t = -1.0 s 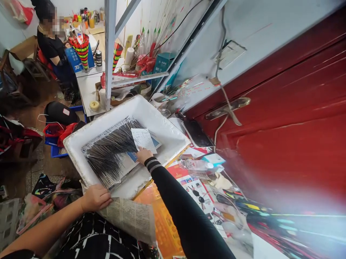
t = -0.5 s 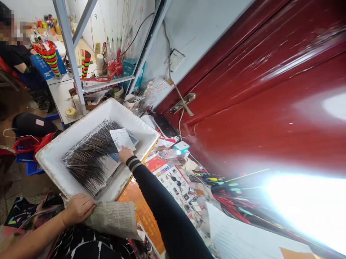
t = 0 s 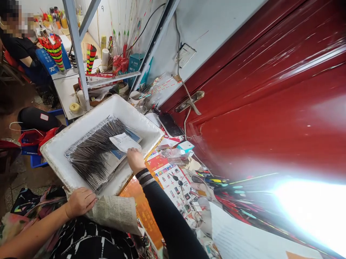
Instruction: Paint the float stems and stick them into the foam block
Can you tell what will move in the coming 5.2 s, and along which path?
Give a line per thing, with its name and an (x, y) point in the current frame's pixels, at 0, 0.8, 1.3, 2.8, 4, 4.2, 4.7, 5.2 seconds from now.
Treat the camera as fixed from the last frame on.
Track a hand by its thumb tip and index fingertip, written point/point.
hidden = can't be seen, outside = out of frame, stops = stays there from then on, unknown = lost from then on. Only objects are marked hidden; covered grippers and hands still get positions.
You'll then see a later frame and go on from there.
white paper slip: (125, 142) (103, 183) (118, 172) (170, 127) stops
plain newspaper sheet: (114, 212) (114, 216) (114, 219) (123, 205) (162, 212) (170, 213) (165, 221) (165, 221)
right hand: (130, 154)/(129, 154) (107, 212)/(97, 201) (125, 200)/(120, 188) (135, 244)/(139, 225) unknown

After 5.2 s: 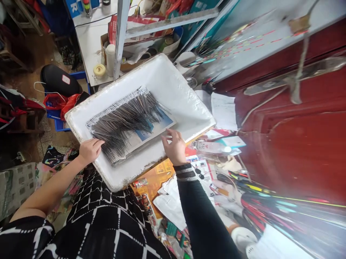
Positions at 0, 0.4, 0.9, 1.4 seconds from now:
right hand: (162, 136)/(165, 130) (162, 115)/(164, 109) (152, 106)/(156, 102) (147, 109)/(150, 110)

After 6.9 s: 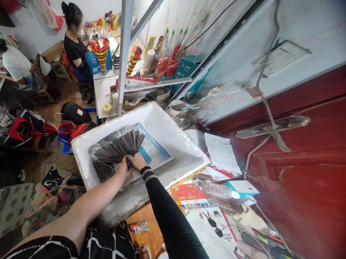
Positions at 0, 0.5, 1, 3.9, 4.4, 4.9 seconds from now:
large bundle of dark float stems: (120, 145) (132, 152) (146, 155) (180, 206) (180, 209) (179, 207)
left hand: (126, 156)/(127, 156) (134, 164)/(137, 165) (147, 181)/(149, 180) (194, 235)/(193, 233) (188, 238)/(185, 246) (129, 204)/(130, 200)
right hand: (128, 155)/(132, 154) (139, 166)/(147, 166) (152, 181)/(162, 181) (201, 239)/(205, 235) (190, 240)/(195, 236) (142, 236)/(140, 230)

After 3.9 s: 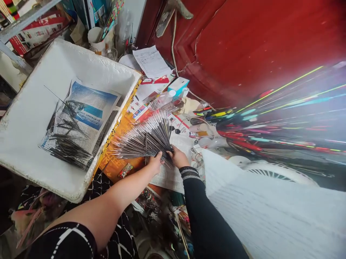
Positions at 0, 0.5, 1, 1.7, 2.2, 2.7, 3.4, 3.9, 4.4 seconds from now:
large bundle of dark float stems: (149, 139) (148, 144) (144, 154) stops
left hand: (161, 151)/(162, 150) (156, 157)/(157, 164) (109, 168)/(109, 164) (114, 177)/(116, 177) (143, 179)/(146, 165) (102, 202)/(106, 201) (88, 202)/(91, 199) (88, 202)/(91, 199) (68, 213)/(75, 208)
right hand: (167, 150)/(169, 145) (159, 157)/(162, 151) (128, 183)/(126, 179) unknown

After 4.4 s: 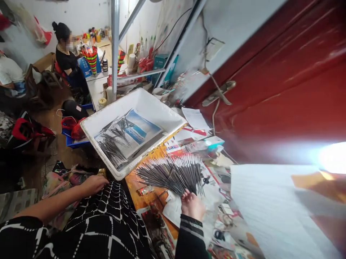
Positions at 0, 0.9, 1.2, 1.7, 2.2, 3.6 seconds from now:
left hand: (104, 183)/(109, 184) (113, 155)/(115, 152) (114, 155)/(116, 153) (115, 155)/(116, 152) (116, 156)/(117, 153) (113, 154)/(116, 151)
right hand: (195, 185)/(195, 190) (129, 126)/(130, 129) (131, 133)/(129, 132) (121, 128)/(117, 125) (120, 129)/(119, 130) (126, 142)/(126, 141)

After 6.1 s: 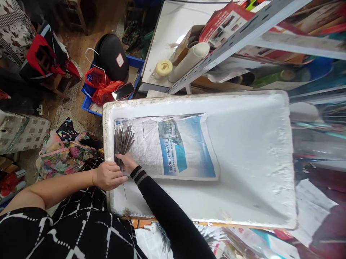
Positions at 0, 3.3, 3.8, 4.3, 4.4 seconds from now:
newspaper with blue picture: (167, 147) (167, 147) (167, 150) (176, 146) (183, 142)
single dark float stem: hidden hidden outside (215, 252) (214, 248)
left hand: (123, 181)/(126, 180) (120, 170)/(125, 171) (139, 171)/(146, 174) (163, 157)/(164, 155) (165, 147)/(165, 146)

